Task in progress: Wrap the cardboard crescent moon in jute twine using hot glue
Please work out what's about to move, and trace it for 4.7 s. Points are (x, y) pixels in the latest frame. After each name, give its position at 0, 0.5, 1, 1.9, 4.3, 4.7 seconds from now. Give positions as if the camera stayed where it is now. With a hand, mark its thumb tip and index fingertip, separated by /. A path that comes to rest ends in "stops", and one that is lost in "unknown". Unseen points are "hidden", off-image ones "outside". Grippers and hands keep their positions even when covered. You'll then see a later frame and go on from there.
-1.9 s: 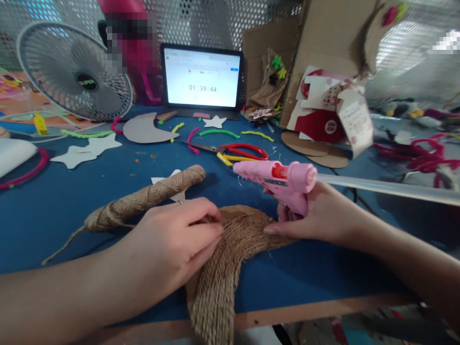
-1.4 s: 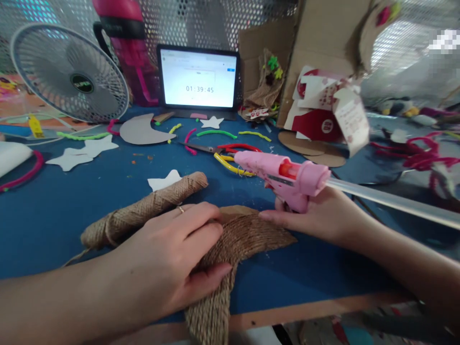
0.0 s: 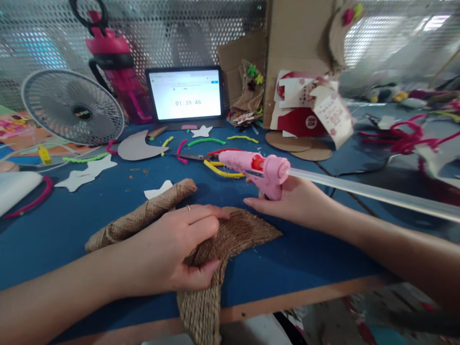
pink hot glue gun: (262, 170) (264, 169) (266, 167) hidden (292, 175) (281, 169)
twine-covered cardboard crescent moon: (219, 243) (219, 245) (220, 245) (218, 243) (247, 227) (247, 226)
left hand: (214, 256)/(213, 251) (214, 255)/(213, 250) (215, 257)/(214, 248) (213, 340)/(215, 228) (224, 200)/(225, 208) (228, 206)/(227, 207)
right hand: (245, 200)/(246, 187) (246, 198)/(255, 192) (248, 196)/(259, 193) unknown

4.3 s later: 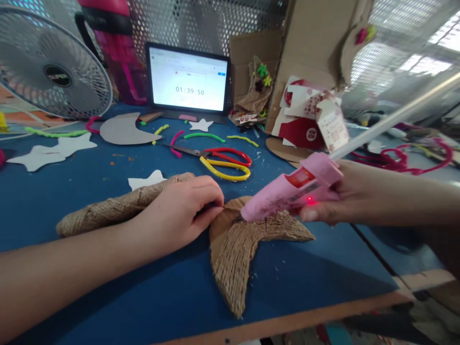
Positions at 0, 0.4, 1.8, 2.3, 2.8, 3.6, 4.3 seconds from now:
pink hot glue gun: (298, 187) (288, 179) (290, 170) hidden hidden (281, 168) (271, 169)
left hand: (218, 204)/(219, 213) (223, 211)/(221, 212) (223, 211)/(220, 211) (223, 211)/(220, 210) (223, 210)/(228, 206) (221, 217)/(228, 219) (225, 222)/(239, 217)
right hand: (295, 218)/(297, 210) (283, 202)/(284, 201) (284, 191)/(324, 181) unknown

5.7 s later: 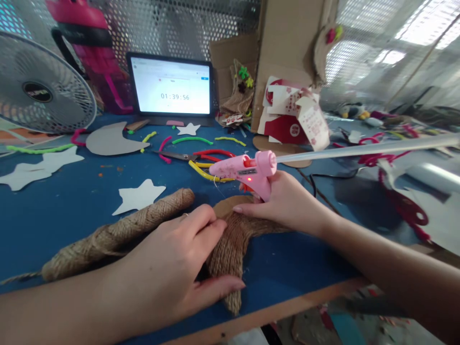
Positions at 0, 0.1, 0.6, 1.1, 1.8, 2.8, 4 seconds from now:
pink hot glue gun: (250, 172) (250, 171) (247, 174) (248, 172) (249, 172) (294, 156) (292, 162)
twine-covered cardboard crescent moon: (232, 233) (232, 233) (234, 232) (234, 232) (236, 228) (245, 224) (240, 222)
left hand: (239, 274)/(230, 232) (238, 276)/(230, 231) (235, 270)/(229, 229) (240, 274)/(230, 228) (242, 278)/(229, 230) (194, 291)/(233, 222) (194, 261)/(213, 209)
right hand: (234, 208)/(248, 195) (233, 208)/(247, 195) (232, 212)/(246, 194) (234, 208)/(244, 190) (234, 208)/(245, 197) (263, 170)/(268, 180) (273, 174)/(267, 185)

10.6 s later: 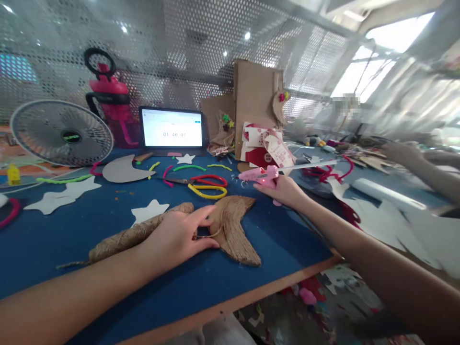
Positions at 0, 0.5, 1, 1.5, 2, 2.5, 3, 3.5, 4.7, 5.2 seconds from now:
twine-covered cardboard crescent moon: (231, 225) (231, 225) (229, 229) (221, 231) (218, 231) (215, 230) (213, 232) (213, 233) stops
left hand: (216, 241)/(217, 207) (214, 241)/(219, 213) (201, 240)/(207, 238) (194, 238)/(202, 241) (192, 238)/(200, 240) (182, 242)/(193, 245) (181, 245)/(189, 251) stops
right hand: (254, 186)/(267, 191) (251, 223)/(246, 200) (247, 245)/(238, 207) (230, 241)/(211, 223) (231, 240)/(213, 228) (229, 240)/(206, 229) (229, 240)/(205, 231) (231, 244)/(198, 238) (222, 258)/(196, 241) (226, 248)/(205, 233)

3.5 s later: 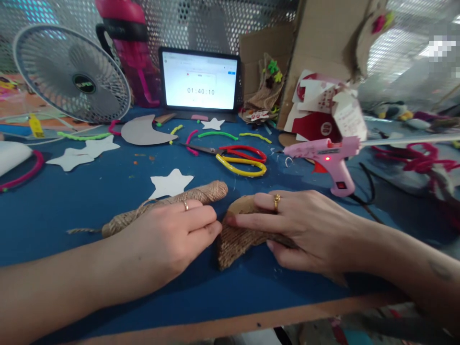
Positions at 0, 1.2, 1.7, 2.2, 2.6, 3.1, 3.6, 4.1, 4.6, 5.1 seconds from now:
twine-covered cardboard crescent moon: (249, 221) (247, 222) (247, 223) (250, 222) (249, 223) (250, 224) (249, 223) (249, 223) (260, 221) (196, 116)
right hand: (272, 238)/(227, 222) (257, 251)/(225, 226) (265, 242)/(237, 219) (271, 233)/(254, 214) (264, 242)/(252, 218) (267, 240)/(247, 217) (262, 246)/(231, 220) (265, 245)/(235, 221) (285, 240)/(266, 183) unknown

